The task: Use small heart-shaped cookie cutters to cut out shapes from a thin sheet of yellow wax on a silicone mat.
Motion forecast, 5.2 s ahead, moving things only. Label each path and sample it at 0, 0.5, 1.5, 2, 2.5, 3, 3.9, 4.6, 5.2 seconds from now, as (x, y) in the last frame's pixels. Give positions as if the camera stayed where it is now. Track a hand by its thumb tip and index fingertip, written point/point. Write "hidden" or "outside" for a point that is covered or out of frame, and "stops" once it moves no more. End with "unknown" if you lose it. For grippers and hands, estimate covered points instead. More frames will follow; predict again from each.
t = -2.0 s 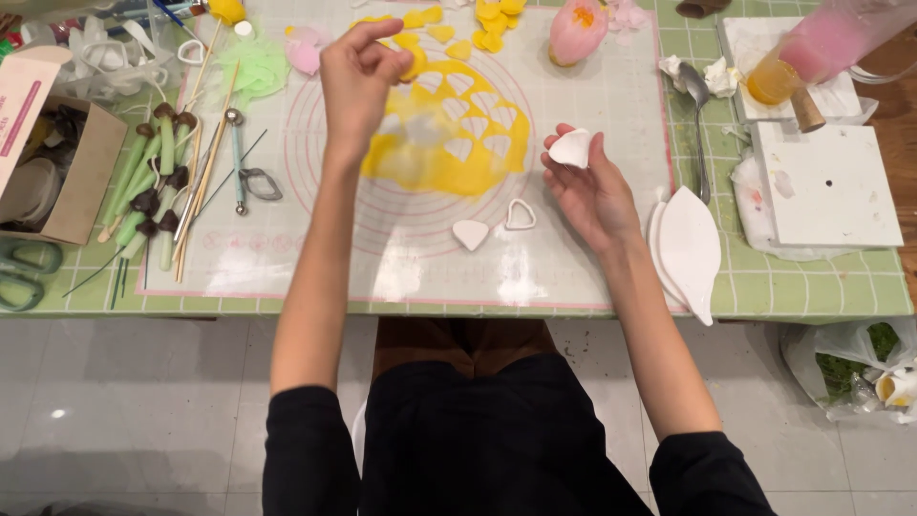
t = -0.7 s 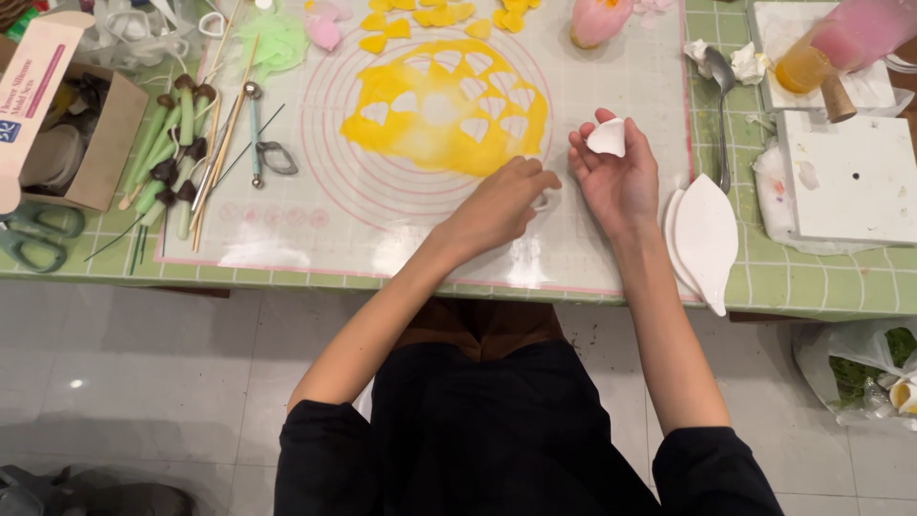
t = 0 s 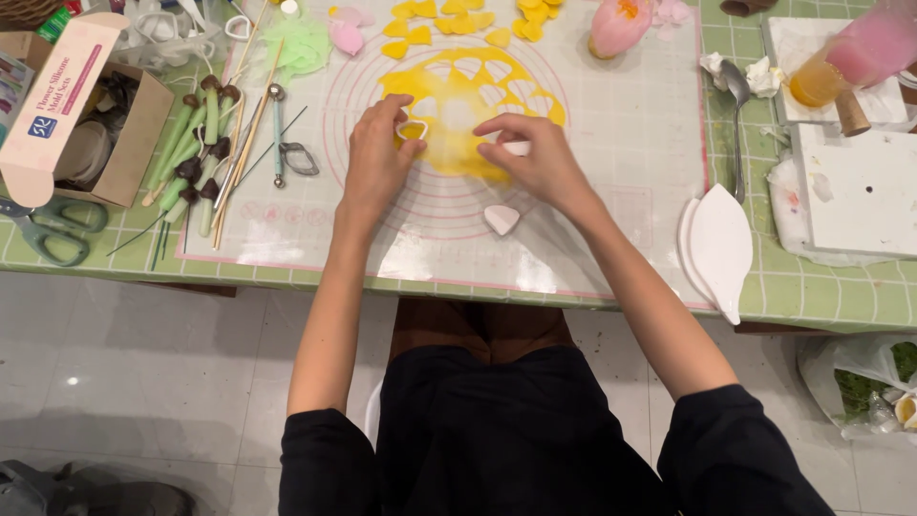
white heart-shaped cookie cutter: (411, 130) (416, 132) (419, 134) (418, 133) (418, 136) (415, 138) (413, 141) (429, 128) (480, 175)
white concave petal mold half: (516, 148) hidden hidden hidden hidden hidden hidden (499, 158) (549, 188)
left hand: (420, 145)/(409, 99) (430, 148)/(416, 102) (404, 140)/(411, 132) (390, 138)/(405, 118) (426, 156)/(412, 131) (426, 160)/(413, 125) (406, 154)/(412, 139) (438, 126)/(452, 109) (483, 167)/(478, 151)
right hand: (481, 149)/(479, 136) (435, 139)/(428, 121) (427, 148)/(430, 128) (428, 149)/(432, 131) (457, 137)/(439, 122) (452, 152)/(445, 131) (441, 173)/(434, 148) (462, 149)/(462, 109) (507, 174)/(501, 156)

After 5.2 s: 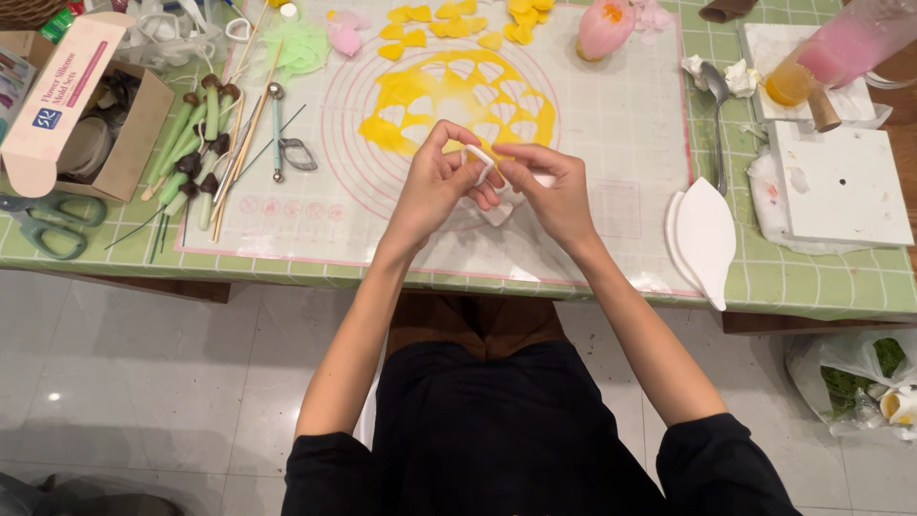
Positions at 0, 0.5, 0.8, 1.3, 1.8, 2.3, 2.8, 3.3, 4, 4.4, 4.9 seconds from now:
white heart-shaped cookie cutter: (479, 163) (466, 167) (444, 210) (444, 217) stops
white concave petal mold half: (545, 179) (541, 179) (539, 179) (536, 180) (522, 172) (515, 173) (535, 168) (545, 165) (549, 169) (547, 174) (541, 167)
white rounded petal mold half: (497, 214) (497, 214) (497, 214) (497, 214) (497, 214) (497, 214) (497, 214) (530, 169) (548, 166) (546, 170) (540, 165)
yellow wax petal: (491, 153) (497, 163) (502, 156) (508, 166) (522, 173) (512, 171) (536, 164) (547, 158) hidden hidden hidden
left hand: (480, 159)/(476, 144) (455, 163)/(460, 150) (435, 208)/(432, 189) (500, 166)/(500, 168) (520, 168)/(509, 169) (512, 165)/(495, 165) (511, 164)/(491, 157) (537, 186)/(530, 138) (559, 187)/(525, 127) (545, 173)/(537, 149) (533, 160)/(530, 145)
right hand: (504, 166)/(498, 150) (515, 168)/(502, 176) (521, 161)/(508, 168) (551, 152)/(522, 142) (537, 166)/(511, 150) (535, 164)/(510, 153) (564, 156)/(537, 143) (571, 158)/(541, 146) (566, 161)/(550, 137) (557, 180)/(549, 152) (547, 165)/(544, 147)

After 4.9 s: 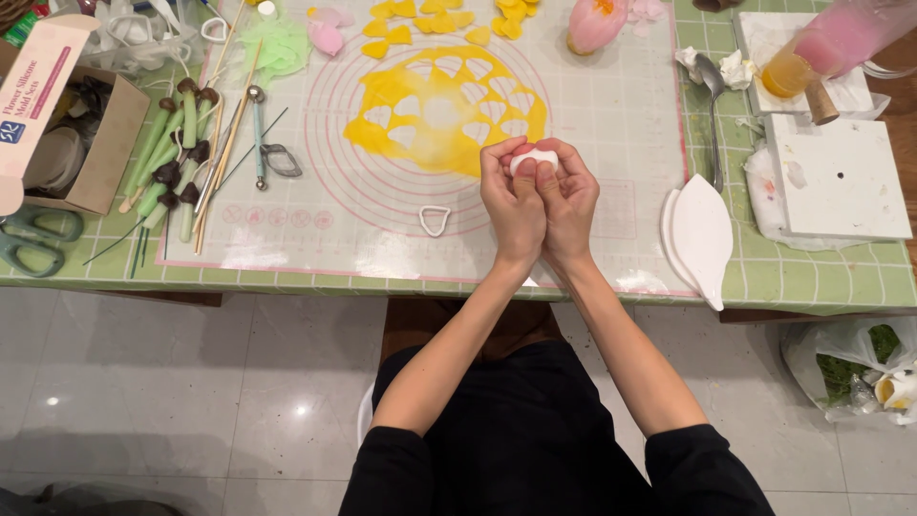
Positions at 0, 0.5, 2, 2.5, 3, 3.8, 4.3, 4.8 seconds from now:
white concave petal mold half: (534, 165) (548, 151) (556, 178) (548, 167) (551, 156) (567, 138) (580, 145) (583, 159)
white rounded petal mold half: (533, 162) (547, 148) (543, 181) (501, 212) stops
yellow wax petal: hidden hidden (548, 176) (547, 167) (549, 155) hidden hidden hidden
left hand: (526, 158)/(523, 142) (548, 149)/(535, 124) (541, 183)/(554, 155) (527, 144)/(525, 137) (546, 141)/(547, 135) outside (455, 206)/(452, 184) (439, 230)/(425, 194)
right hand: (541, 163)/(536, 144) (559, 149)/(551, 128) (567, 173)/(550, 160) (574, 157)/(544, 150) (574, 146)/(543, 145) (593, 130)/(561, 127) (610, 117)/(583, 126) (595, 122)/(589, 144)

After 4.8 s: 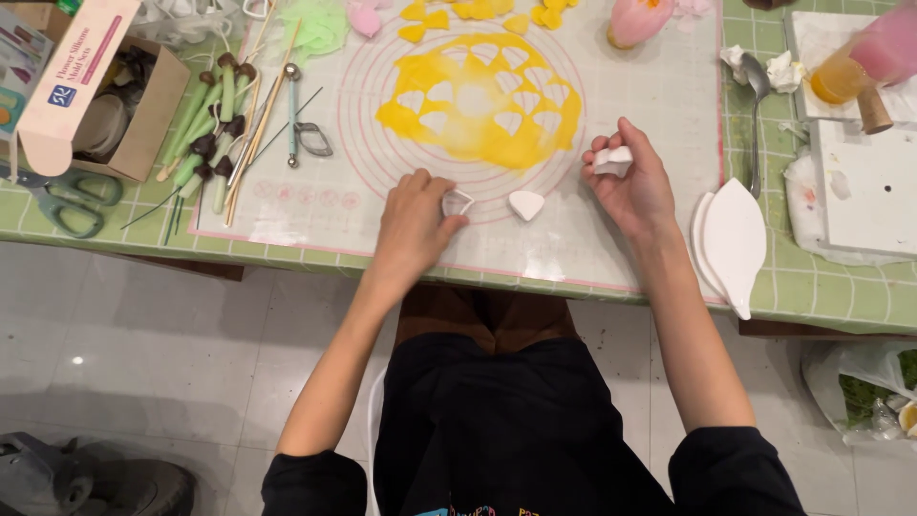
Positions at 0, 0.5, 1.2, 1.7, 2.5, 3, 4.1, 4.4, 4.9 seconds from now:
white heart-shaped cookie cutter: (457, 204) (378, 121) (395, 123) stops
white concave petal mold half: (612, 161) (548, 151) hidden hidden hidden hidden hidden hidden hidden
left hand: (462, 222)/(450, 186) (375, 135)/(371, 88) (387, 133)/(390, 84) (388, 128)/(386, 112) (396, 127)/(392, 113) (402, 130)/(387, 113) (404, 140)/(383, 118) (404, 140)/(394, 113) (407, 144)/(393, 108)
right hand: (627, 124)/(619, 145) (537, 124)/(531, 126) (425, 136)/(421, 115) (407, 136)/(407, 109) (406, 140)/(418, 126) (431, 131)/(411, 114) (441, 138)/(414, 105) (452, 145)/(418, 118) (451, 149)/(420, 119)

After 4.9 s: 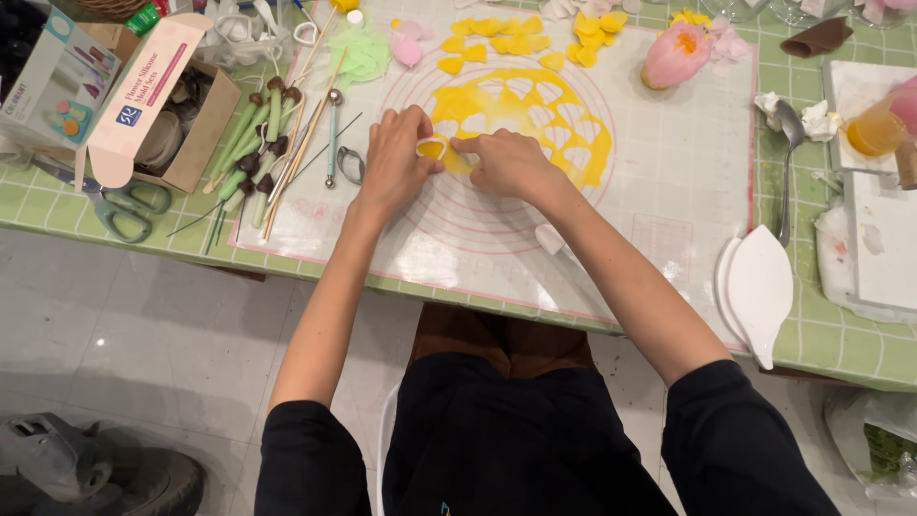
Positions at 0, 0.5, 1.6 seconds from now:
left hand: (440, 170)/(429, 135) (436, 156)/(429, 144) (425, 144)/(418, 124)
right hand: (483, 176)/(454, 145) (479, 175)/(461, 141) (473, 194)/(449, 163)

